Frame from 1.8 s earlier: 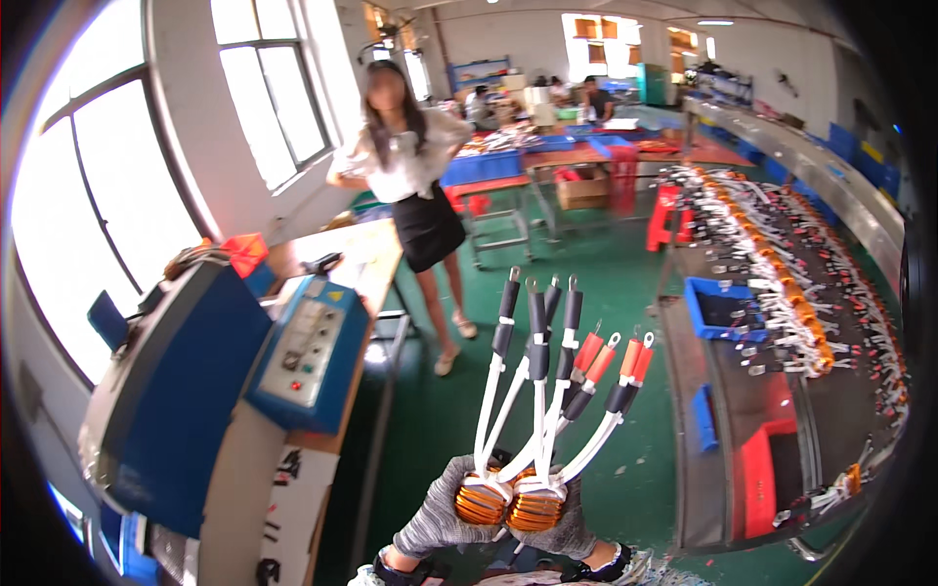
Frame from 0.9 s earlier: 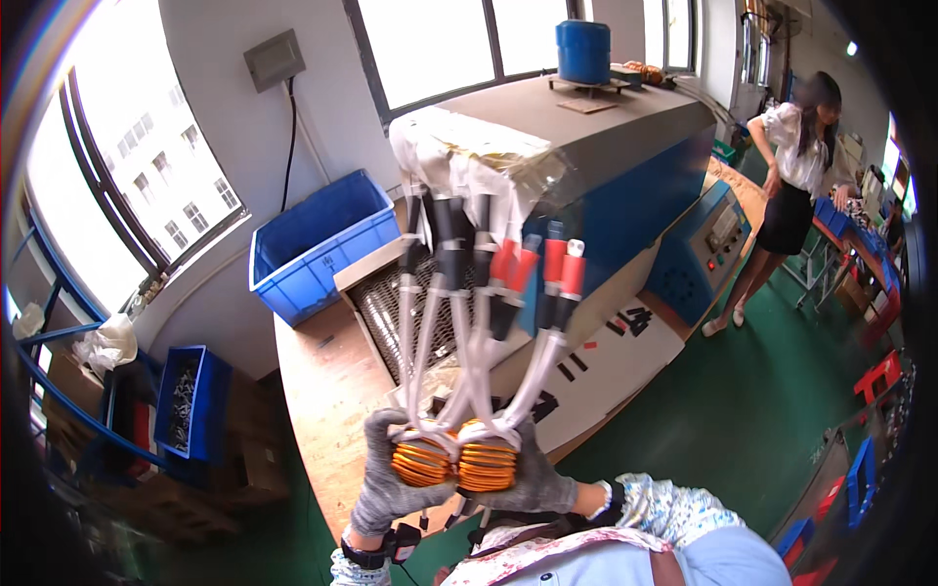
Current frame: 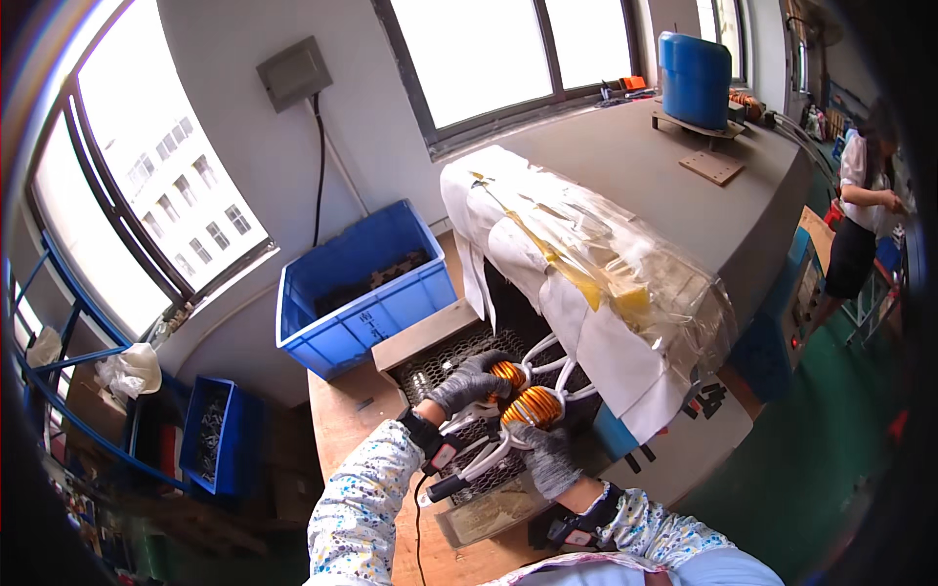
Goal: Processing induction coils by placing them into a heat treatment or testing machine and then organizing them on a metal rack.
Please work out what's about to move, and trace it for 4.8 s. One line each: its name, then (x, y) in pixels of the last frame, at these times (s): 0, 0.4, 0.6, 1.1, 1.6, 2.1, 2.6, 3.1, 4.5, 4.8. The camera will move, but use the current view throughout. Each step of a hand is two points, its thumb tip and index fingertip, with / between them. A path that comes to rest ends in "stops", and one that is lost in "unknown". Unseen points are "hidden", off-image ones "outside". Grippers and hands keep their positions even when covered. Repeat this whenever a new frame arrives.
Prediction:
copper coil with white leads: (506, 379) (505, 372) (508, 358) (508, 358) hidden hidden hidden hidden hidden hidden
copper coil with white leads: (533, 412) (525, 398) (534, 392) (546, 373) (546, 373) hidden hidden hidden hidden hidden
left hand: (505, 387)/(511, 363) (503, 360)/(511, 336) (458, 386)/(465, 349) (488, 582)/(499, 565) (681, 579)/(689, 570) outside unknown
right hand: (509, 427)/(518, 410) (511, 415)/(535, 390) (523, 423)/(549, 388) (571, 532)/(570, 522) (771, 566)/(776, 558) unknown

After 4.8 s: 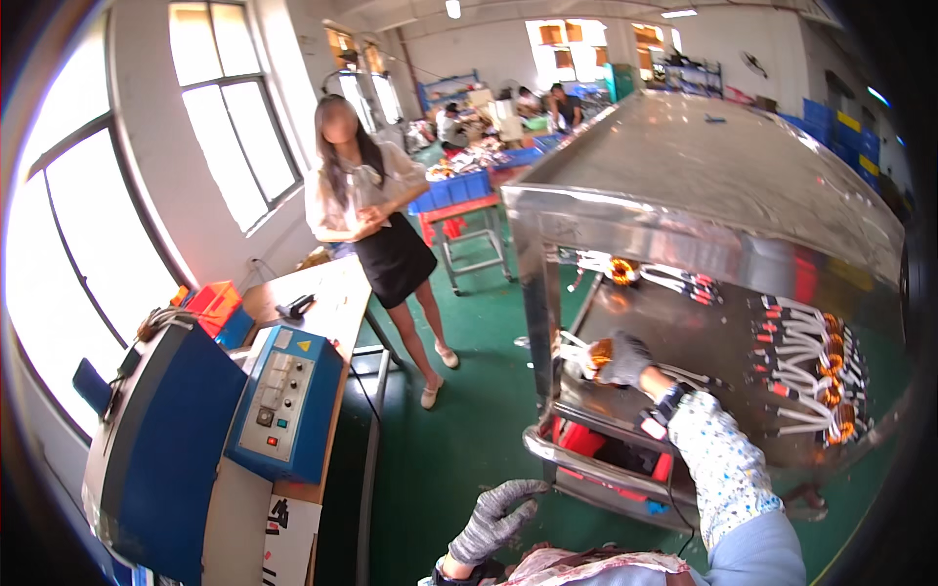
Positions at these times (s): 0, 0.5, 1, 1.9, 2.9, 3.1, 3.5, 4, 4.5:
copper coil with white leads: (599, 356) (684, 360) (669, 385) (670, 377) (657, 379) (655, 383) (662, 378) (566, 545) outside
copper coil with white leads: (841, 425) (841, 425) (841, 425) (837, 410) (691, 393) (694, 394) (695, 398) (603, 537) outside
left hand: (527, 510)/(536, 493) (539, 467)/(548, 451) (654, 409)/(649, 366) (623, 391)/(626, 363) (634, 385)/(634, 370) (645, 381)/(633, 372) (650, 411)/(642, 369) (565, 569)/(541, 503) outside
right hand: (593, 374)/(600, 356) (682, 370)/(668, 353) (689, 408)/(675, 378) (831, 426)/(835, 396) (682, 383)/(679, 387) (696, 392)/(688, 392) (686, 411)/(673, 393) (578, 569)/(595, 507) outside

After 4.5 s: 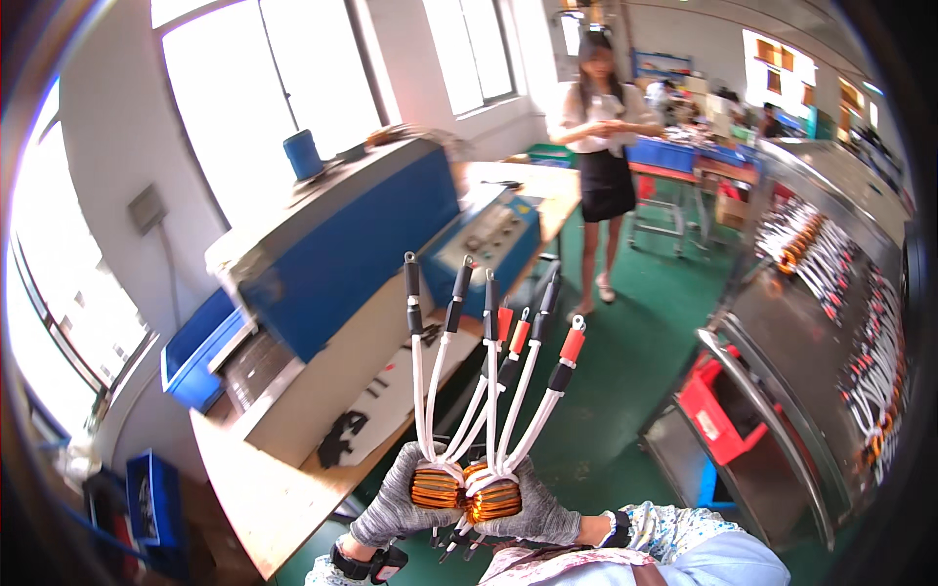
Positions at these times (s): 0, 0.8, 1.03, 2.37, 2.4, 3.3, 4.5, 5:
copper coil with white leads: (437, 486) (231, 464) (220, 438) (262, 342) (262, 342) (262, 342) (262, 342) hidden
copper coil with white leads: (492, 495) (249, 447) (238, 427) (249, 347) (253, 347) (268, 349) (256, 335) hidden
left hand: (461, 517)/(438, 457) (258, 485)/(233, 456) (242, 458)/(220, 428) (227, 362)/(227, 349) (219, 366)/(219, 353) (264, 435)/(264, 427) (251, 433)/(260, 435) (480, 494)/(491, 493)
right hand: (476, 529)/(492, 464) (269, 485)/(262, 448) (254, 465)/(251, 426) (263, 370)/(281, 353) (268, 372)/(286, 352) (280, 366)/(292, 340) (327, 446)/(324, 434) (541, 525)/(545, 517)

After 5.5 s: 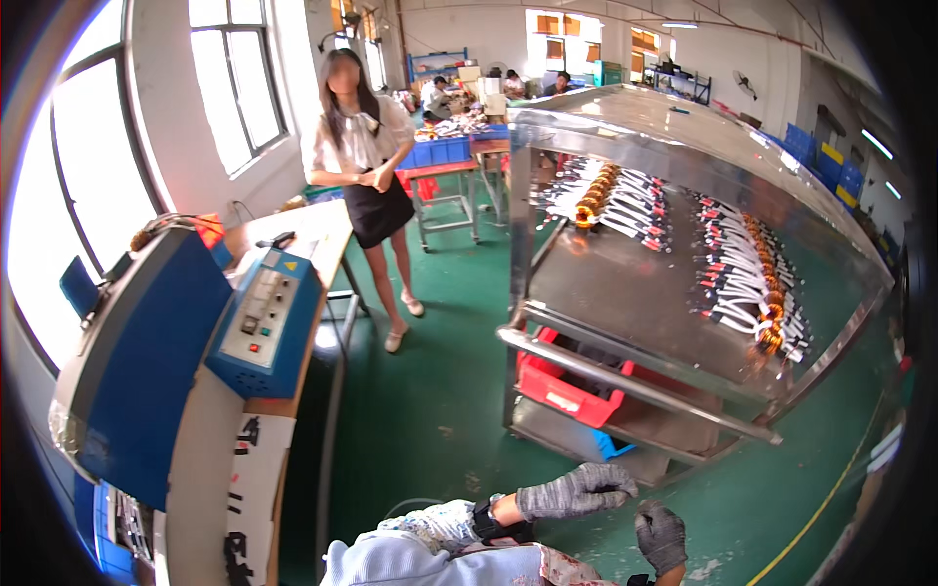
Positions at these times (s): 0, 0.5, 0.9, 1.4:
left hand: (622, 501)/(633, 493) (727, 442)/(732, 437) (760, 437)/(762, 430) (780, 437)/(783, 431)
right hand: (641, 520)/(643, 512) (792, 466)/(795, 461) (820, 399)/(818, 396) (815, 382)/(810, 373)

